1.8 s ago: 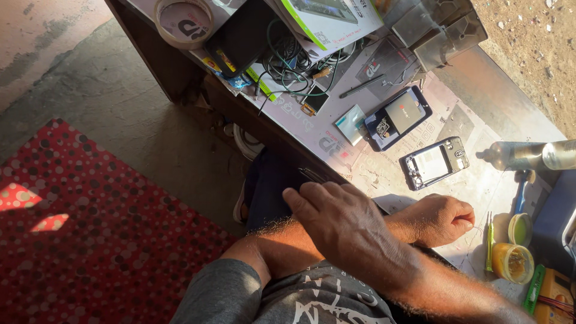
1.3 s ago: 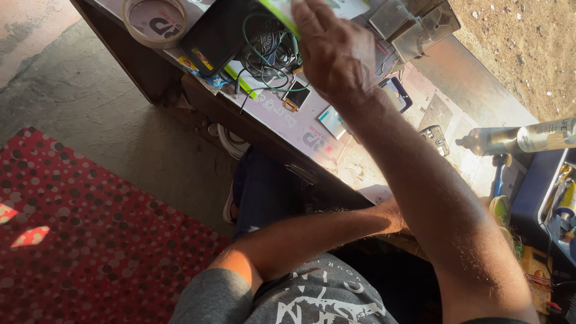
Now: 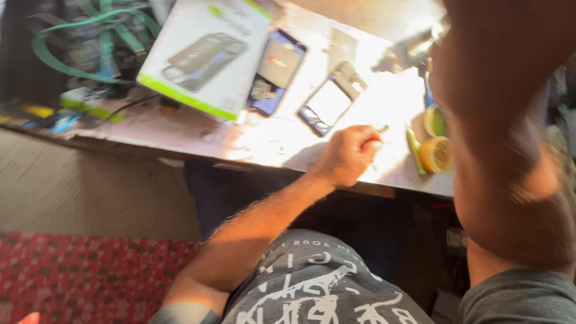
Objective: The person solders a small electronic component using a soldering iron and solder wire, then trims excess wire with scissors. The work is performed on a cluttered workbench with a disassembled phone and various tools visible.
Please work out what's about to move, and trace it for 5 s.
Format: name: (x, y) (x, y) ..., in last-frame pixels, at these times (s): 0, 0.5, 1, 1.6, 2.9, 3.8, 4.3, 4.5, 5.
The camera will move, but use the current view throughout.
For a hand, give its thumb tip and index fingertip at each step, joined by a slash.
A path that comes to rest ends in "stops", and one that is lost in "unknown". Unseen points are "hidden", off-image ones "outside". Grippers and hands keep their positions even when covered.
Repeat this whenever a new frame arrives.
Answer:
pink-handled scissors: (331, 134) (481, 216) (414, 173) (405, 160) (425, 222) (415, 168) (418, 174) (414, 172) (429, 185)
small black component with thin wires: hidden (374, 155) (366, 155) (370, 155) (389, 132) hidden hidden hidden hidden
left hand: (378, 143)/(379, 144) (377, 137)/(378, 140) (365, 136)/(367, 136) (371, 137)/(373, 137) (401, 115)/(400, 97) (416, 136)/(428, 122) (415, 136)/(426, 123) (417, 136)/(427, 121) (397, 117)/(395, 97)
right hand: (401, 41)/(405, 51) (499, 233)/(510, 242) (408, 192)/(422, 198) (390, 183)/(403, 171) (427, 241)/(393, 215) (407, 176)/(386, 172) (405, 180)/(389, 178) (401, 178)/(385, 179) (420, 195)/(398, 183)

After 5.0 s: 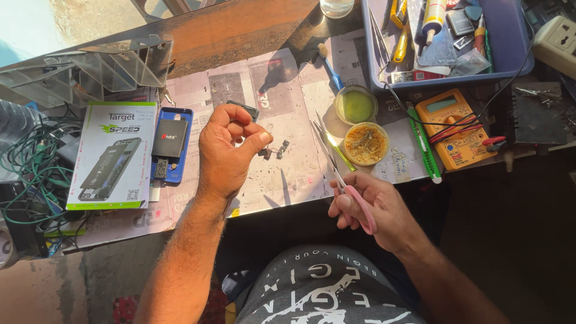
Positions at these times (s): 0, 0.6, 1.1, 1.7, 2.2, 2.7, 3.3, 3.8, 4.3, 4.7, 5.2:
pink-handled scissors: (342, 182) (296, 84) (275, 74) (285, 77) stops
small black component with thin wires: hidden (275, 175) (262, 172) (262, 172) (264, 169) (272, 180) (289, 185) (289, 191) (286, 195) (286, 200) (287, 201)
left hand: (269, 137)/(254, 123) (274, 159)/(259, 151) (261, 159)/(245, 152) (260, 158)/(245, 154) (259, 157)/(246, 152) (265, 163)/(261, 153) (285, 185)/(282, 163) (284, 190)/(276, 160) (285, 184)/(277, 166) (286, 186)/(276, 164) (282, 194)/(276, 157)
right hand: (341, 195)/(332, 186) (300, 105)/(317, 93) (290, 107)/(285, 102) (280, 125)/(288, 122) (285, 138)/(282, 125) (276, 176)/(280, 154) (294, 190)/(302, 152) (297, 194)/(304, 156) (292, 195)/(302, 158) (292, 196)/(302, 160) (298, 194)/(306, 167)

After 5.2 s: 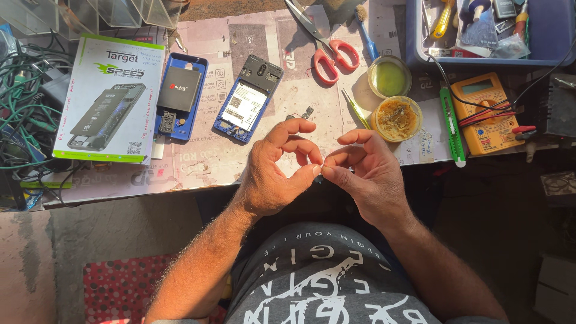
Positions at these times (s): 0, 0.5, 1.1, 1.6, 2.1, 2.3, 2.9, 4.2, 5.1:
small black component with thin wires: (319, 177) (321, 174) (325, 167) (326, 168) (321, 171) (321, 172) stops
left hand: (315, 169)/(312, 128) (318, 169)/(315, 139) (321, 171)/(315, 136) (320, 174)/(316, 134) (314, 175)/(317, 145) (312, 175)/(316, 145) (312, 173)/(309, 131) (312, 177)/(313, 139) (313, 177)/(309, 136)
right hand: (330, 171)/(339, 142) (331, 172)/(344, 140) (327, 173)/(350, 156) (332, 173)/(359, 158) (327, 177)/(356, 167) (326, 178)/(353, 168) (322, 180)/(344, 172) (327, 178)/(352, 165) (326, 179)/(350, 168)

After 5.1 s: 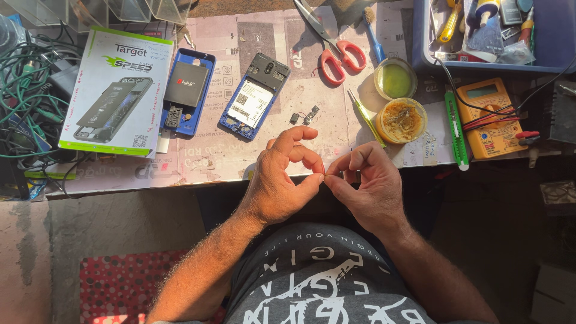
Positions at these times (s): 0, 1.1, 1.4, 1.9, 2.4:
left hand: (317, 177)/(314, 137) (312, 177)/(311, 139) (311, 179)/(309, 134) (318, 166)/(310, 133) (314, 160)/(307, 137)
right hand: (330, 180)/(354, 169) (337, 178)/(364, 165) (338, 177)/(365, 160) (338, 170)/(364, 157) (335, 166)/(360, 156)

